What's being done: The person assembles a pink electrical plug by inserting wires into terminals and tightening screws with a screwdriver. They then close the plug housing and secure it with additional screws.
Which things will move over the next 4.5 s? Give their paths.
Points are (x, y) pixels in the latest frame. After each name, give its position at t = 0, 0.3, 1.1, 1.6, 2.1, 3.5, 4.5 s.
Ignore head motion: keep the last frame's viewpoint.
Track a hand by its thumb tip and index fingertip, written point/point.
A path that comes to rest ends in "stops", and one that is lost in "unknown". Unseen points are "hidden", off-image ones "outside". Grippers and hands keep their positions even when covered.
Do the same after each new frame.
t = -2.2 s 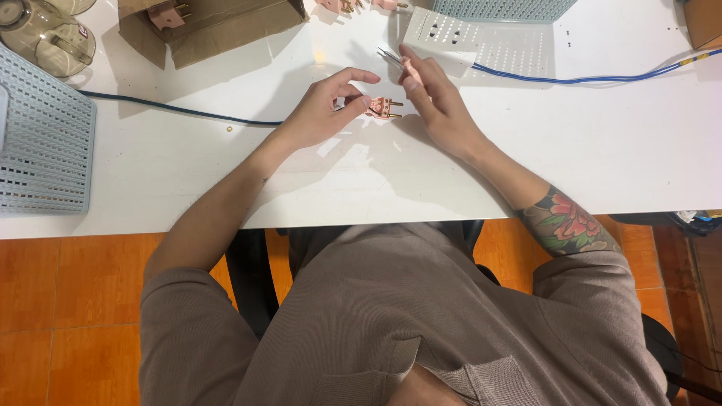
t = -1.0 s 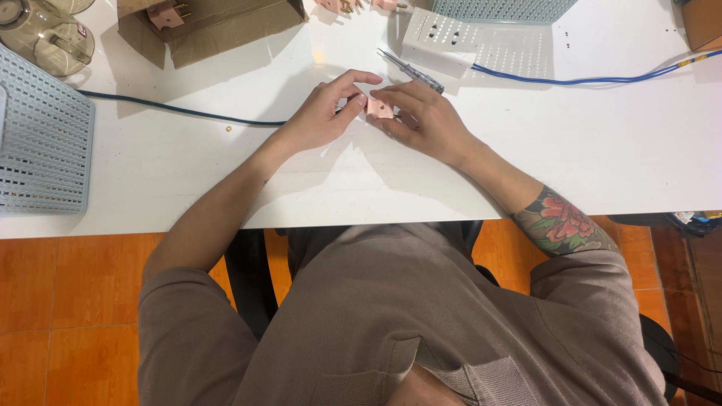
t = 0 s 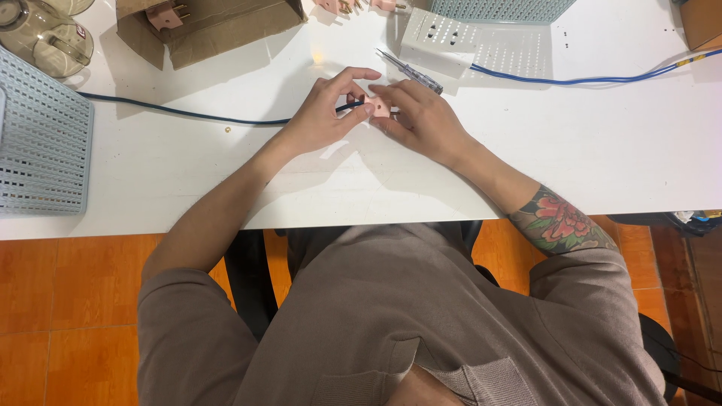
pink plug with dark cord: (377, 108) (377, 106) (369, 94) (348, 64) (353, 69) (373, 102) (367, 95)
left hand: (374, 104)/(380, 77) (372, 103)/(378, 76) (373, 93)/(372, 66) (342, 63)/(350, 49) (347, 69)/(354, 55) (364, 94)/(377, 84) (373, 100)/(379, 80)
right hand: (374, 122)/(372, 90) (376, 120)/(377, 93) (369, 120)/(380, 65) (377, 105)/(377, 96) (366, 104)/(364, 103) (375, 92)/(380, 91) (377, 78)/(371, 71)

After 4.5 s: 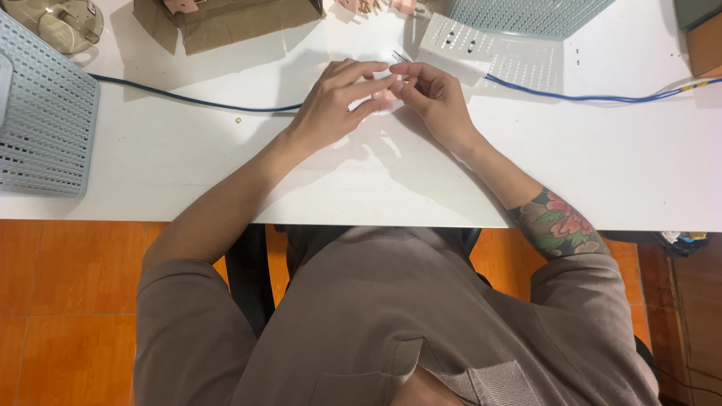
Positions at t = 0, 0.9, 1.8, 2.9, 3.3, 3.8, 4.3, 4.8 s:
pink plug with dark cord: (382, 97) (364, 58) (368, 56) (381, 88) (381, 88) (381, 86) (381, 85) (376, 62)
left hand: (388, 103)/(396, 83) (350, 57)/(360, 49) (356, 62)/(363, 52) (373, 89)/(386, 88) (374, 89)/(387, 88) (374, 87)/(388, 84) (377, 87)/(387, 85) (365, 66)/(372, 60)
right hand: (395, 81)/(388, 74) (382, 106)/(379, 100) (373, 108)/(379, 106) (382, 92)/(385, 88) (380, 94)/(383, 89) (382, 90)/(385, 86) (384, 86)/(387, 83) (408, 74)/(418, 54)

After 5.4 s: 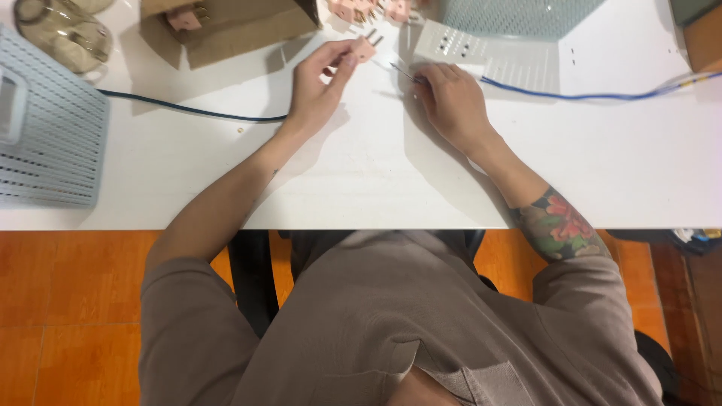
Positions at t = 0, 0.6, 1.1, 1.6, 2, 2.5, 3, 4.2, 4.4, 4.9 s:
pink plug with dark cord: (362, 50) (365, 40) (371, 51) (373, 53) (374, 53) (378, 55) (378, 61) stops
clear-handled screwdriver: (411, 76) (407, 67) (441, 88) (463, 86) (459, 89) (450, 79) (430, 49) (407, 25) (402, 18) (414, 43)
left hand: (353, 57)/(359, 45) (357, 51)/(362, 38) (359, 54)/(368, 54) (363, 59)/(368, 50) (366, 61)/(370, 47) (373, 71)/(367, 64) (375, 79)/(371, 63) (375, 88)/(372, 76) stops
right hand: (422, 86)/(416, 75) (428, 75)/(421, 52) (411, 93)/(414, 84) (417, 94)/(418, 84) (414, 98)/(417, 87) (420, 94)/(425, 92) (416, 105)/(420, 96) (409, 109)/(415, 98) (410, 100)/(414, 95) (415, 103)/(422, 94)

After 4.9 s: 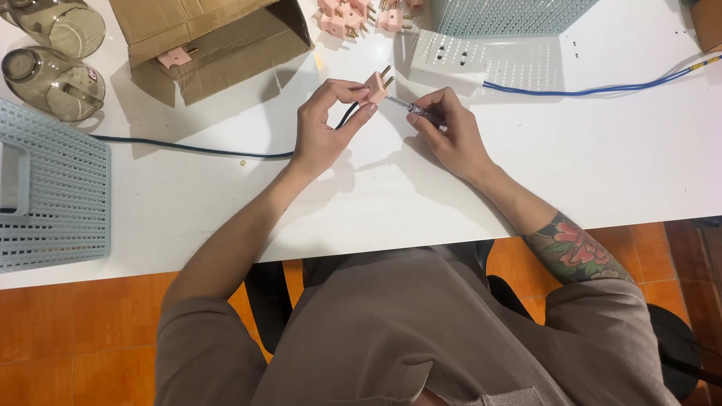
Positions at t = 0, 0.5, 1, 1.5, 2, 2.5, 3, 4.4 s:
pink plug with dark cord: (375, 89) (375, 88) (370, 84) (369, 95) (370, 92) (372, 94) (379, 89) (366, 77)
left hand: (372, 107)/(367, 97) (375, 108)/(367, 97) (367, 102)/(360, 90) (367, 110)/(358, 97) (369, 110)/(362, 99) (370, 111)/(362, 102) (374, 105)/(369, 96) (362, 94)/(357, 74)
right hand: (413, 119)/(420, 108) (412, 118)/(418, 106) (413, 110)/(405, 112) (403, 119)/(401, 118) (406, 121)/(409, 115) (410, 121)/(403, 127) (421, 110)/(404, 121) (421, 113)/(411, 108)

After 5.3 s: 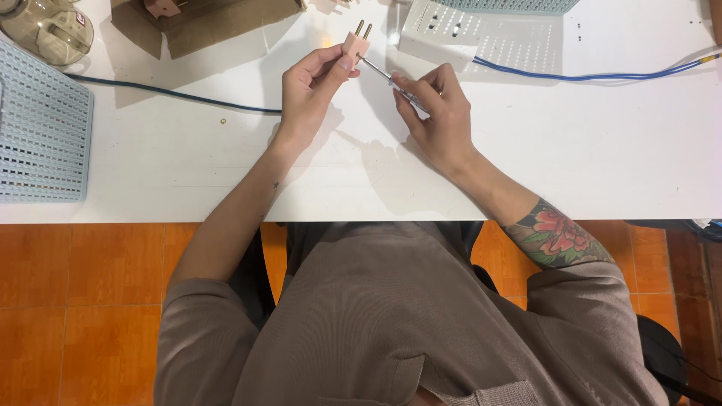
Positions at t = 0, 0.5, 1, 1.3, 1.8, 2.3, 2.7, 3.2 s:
pink plug with dark cord: (355, 48) (355, 51) (361, 57) (361, 59) (352, 47) (358, 51) (360, 55) (341, 55)
white power socket block with blue wire: (440, 33) (440, 33) (440, 33) (440, 33) (440, 33) (440, 33) (439, 31) (389, 94)
left hand: (347, 61)/(352, 48) (349, 69)/(350, 57) (356, 77)/(353, 61) (354, 78)/(353, 63) (343, 65)/(340, 51) (349, 68)/(349, 54) (343, 67)/(356, 51) (318, 60)/(336, 55)
right hand: (400, 90)/(398, 72) (402, 84)/(395, 82) (390, 95)/(402, 100) (389, 98)/(390, 99) (411, 86)/(400, 66) (400, 88)/(397, 69) (435, 59)/(464, 8) (387, 127)/(395, 60)

